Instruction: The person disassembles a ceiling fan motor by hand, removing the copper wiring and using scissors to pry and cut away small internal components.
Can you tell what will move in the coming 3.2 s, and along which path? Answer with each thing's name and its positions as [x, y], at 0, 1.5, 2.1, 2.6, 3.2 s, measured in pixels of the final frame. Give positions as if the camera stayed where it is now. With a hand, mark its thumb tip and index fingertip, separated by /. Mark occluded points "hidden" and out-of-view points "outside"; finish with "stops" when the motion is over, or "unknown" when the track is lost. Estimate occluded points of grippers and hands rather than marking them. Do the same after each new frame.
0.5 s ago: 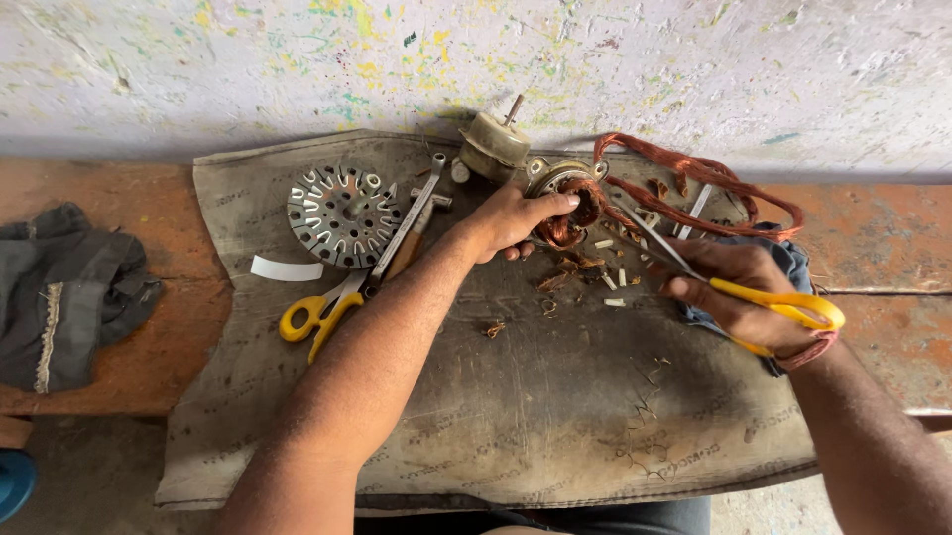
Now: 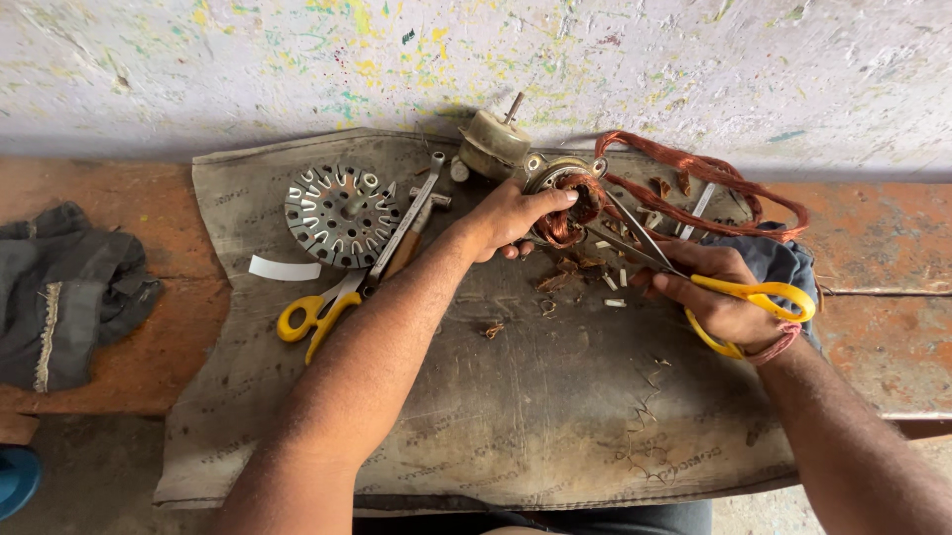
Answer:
motor stator with copper windings: [565, 204] [551, 196] [545, 190] [540, 186] [556, 199]
large yellow-handled scissors: [699, 281] [678, 267] [652, 280] [642, 281] [769, 262]
left hand: [575, 197]/[567, 206] [549, 176]/[548, 199] [536, 169]/[543, 190] [531, 167]/[539, 192] [552, 185]/[543, 183]
right hand: [655, 281]/[636, 253] [637, 258]/[623, 252] [619, 264]/[608, 248] [615, 260]/[602, 237] [732, 226]/[721, 203]

